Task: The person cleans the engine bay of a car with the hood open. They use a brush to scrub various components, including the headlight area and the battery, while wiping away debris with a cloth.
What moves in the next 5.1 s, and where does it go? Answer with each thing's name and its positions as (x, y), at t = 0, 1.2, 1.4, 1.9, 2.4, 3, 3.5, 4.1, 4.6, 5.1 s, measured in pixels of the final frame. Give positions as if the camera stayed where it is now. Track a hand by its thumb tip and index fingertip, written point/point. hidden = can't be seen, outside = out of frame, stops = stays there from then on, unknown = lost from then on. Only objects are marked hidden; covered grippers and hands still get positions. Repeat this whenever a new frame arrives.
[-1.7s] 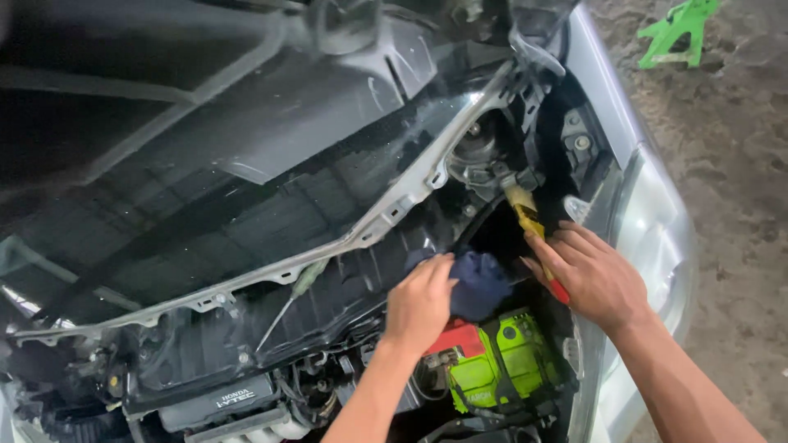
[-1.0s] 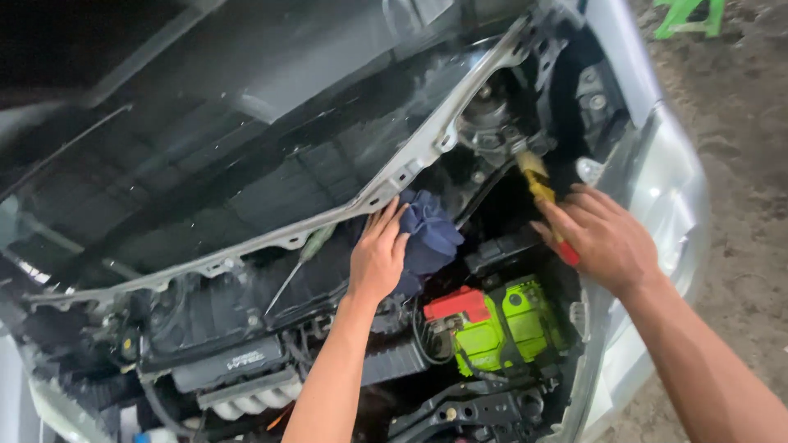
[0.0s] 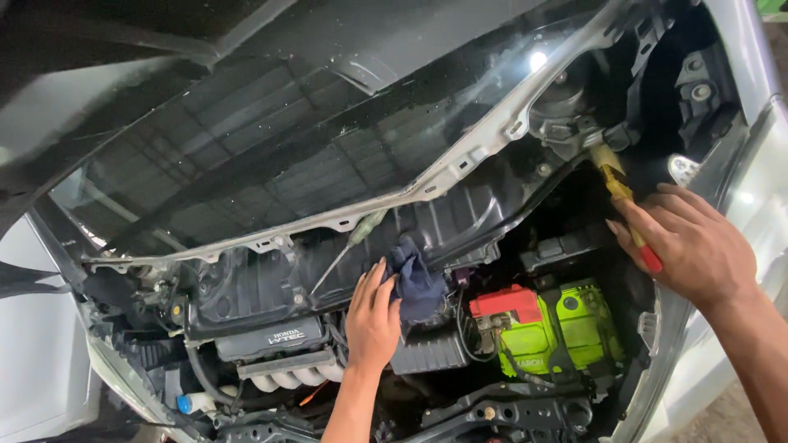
yellow brush with red handle tip: (621, 198) (621, 188) (621, 189) (466, 248) (512, 218) (615, 221) stops
dark blue cloth: (415, 281) (532, 218) (506, 258) (413, 301) (407, 301) (469, 257) (509, 205) (556, 173) (553, 171) (549, 196)
left hand: (395, 295)/(394, 281) (532, 212)/(527, 198) (491, 257)/(489, 243) (395, 298)/(394, 288) (394, 295)/(394, 284) (455, 245)/(448, 233) (548, 199)/(512, 178) (563, 167)/(547, 166) (563, 162)/(544, 177) (553, 202)/(530, 202)
right hand: (612, 224)/(621, 202) (608, 214)/(618, 193) (610, 213)/(618, 193) (477, 249)/(464, 248) (516, 214)/(521, 220) (616, 236)/(610, 213) (610, 243)/(606, 216) (617, 240)/(612, 218) stops

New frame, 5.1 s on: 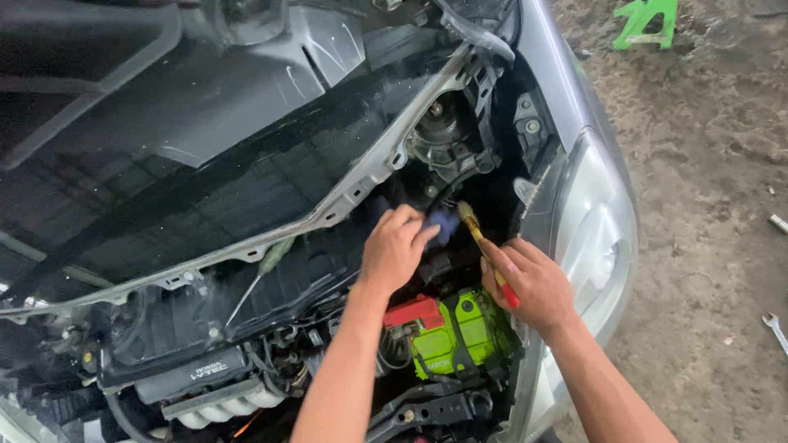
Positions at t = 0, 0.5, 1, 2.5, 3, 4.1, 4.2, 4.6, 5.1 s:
yellow brush with red handle tip: (484, 247) (549, 220) (548, 285) (534, 182) stops
dark blue cloth: (437, 225) (425, 328) (426, 335) (507, 278) (514, 303) (524, 340) (525, 318) (523, 360) (527, 361)
left hand: (440, 231)/(424, 231) (456, 367)/(452, 343) (454, 375)/(446, 347) (540, 316)/(522, 285) (543, 359)/(538, 327) (547, 381)/(532, 348) (552, 343)/(535, 312) (541, 404)/(534, 371) (541, 397)/(525, 362)
right hand: (490, 265)/(484, 247) (564, 233)/(551, 220) (547, 277)/(551, 307) (521, 219)/(532, 183) (526, 218)/(534, 187) stops

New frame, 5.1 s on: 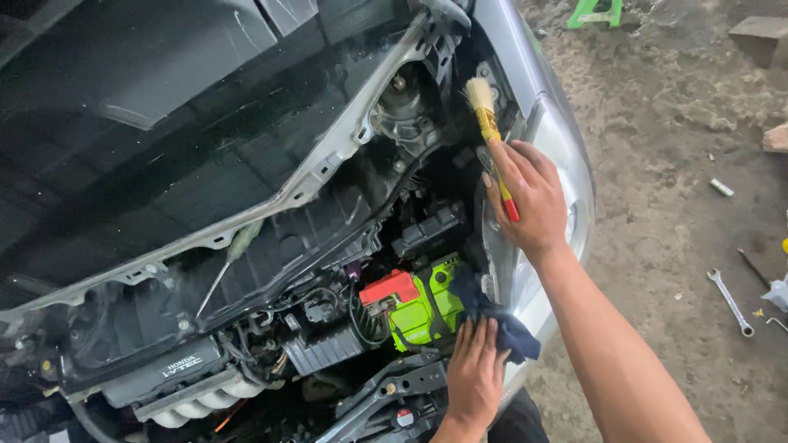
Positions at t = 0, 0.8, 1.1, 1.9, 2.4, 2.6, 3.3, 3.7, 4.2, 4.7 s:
yellow brush with red handle tip: (492, 141) (495, 141) (494, 141) (494, 142) (494, 145) (493, 145) (491, 141) (490, 139) (491, 145) (503, 296)
dark blue cloth: (495, 319) (490, 274) (482, 269) (478, 288) (475, 269) (486, 294) (495, 276) (489, 286) (468, 332) (435, 378)
left hand: (509, 350)/(493, 320) (491, 275)/(470, 266) (479, 263)/(470, 260) (469, 266)/(466, 278) (483, 272)/(473, 274) (486, 313)/(482, 277) (477, 283)/(474, 289) (473, 293)/(473, 275) (459, 351)/(484, 335) (435, 406)/(433, 369)
right hand: (490, 175)/(491, 143) (488, 175)/(492, 142) (490, 176)/(491, 143) (489, 176)/(491, 143) (489, 177)/(492, 145) (489, 178)/(491, 145) (484, 172)/(488, 140) (483, 173)/(487, 140) (487, 178)/(487, 146) (504, 299)/(513, 315)

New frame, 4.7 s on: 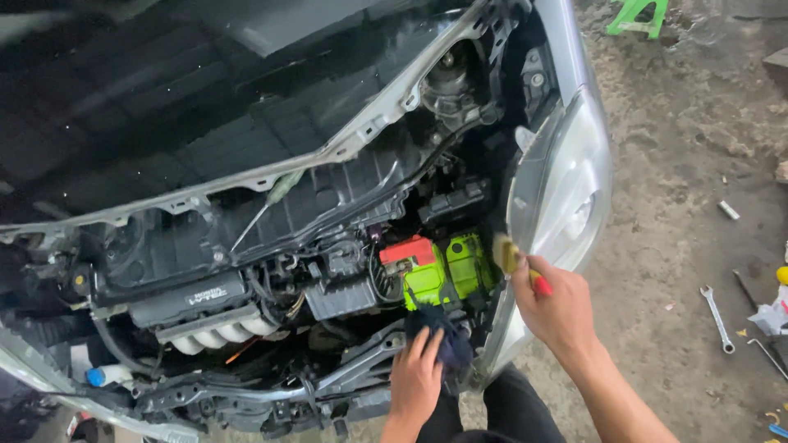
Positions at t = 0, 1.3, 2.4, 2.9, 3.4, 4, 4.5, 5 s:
yellow brush with red handle tip: (520, 265) (465, 315) (414, 354) (397, 336) (436, 365) (400, 404) (439, 384) (430, 376)
dark blue cloth: (441, 338) (369, 328) (363, 348) stops
left hand: (438, 363)/(440, 330) (358, 339)/(355, 327) (357, 374)/(351, 350) (357, 371)/(351, 347) (356, 374)/(350, 347) (361, 373)/(352, 346) (380, 384)/(350, 347) (370, 390)/(349, 344)
right hand: (521, 267)/(526, 282) (462, 314)/(463, 310) (413, 377)/(411, 361) (387, 349)/(395, 340) (434, 372)/(440, 375) (400, 418)/(401, 412) (438, 394)/(438, 381) (433, 407)/(429, 384)

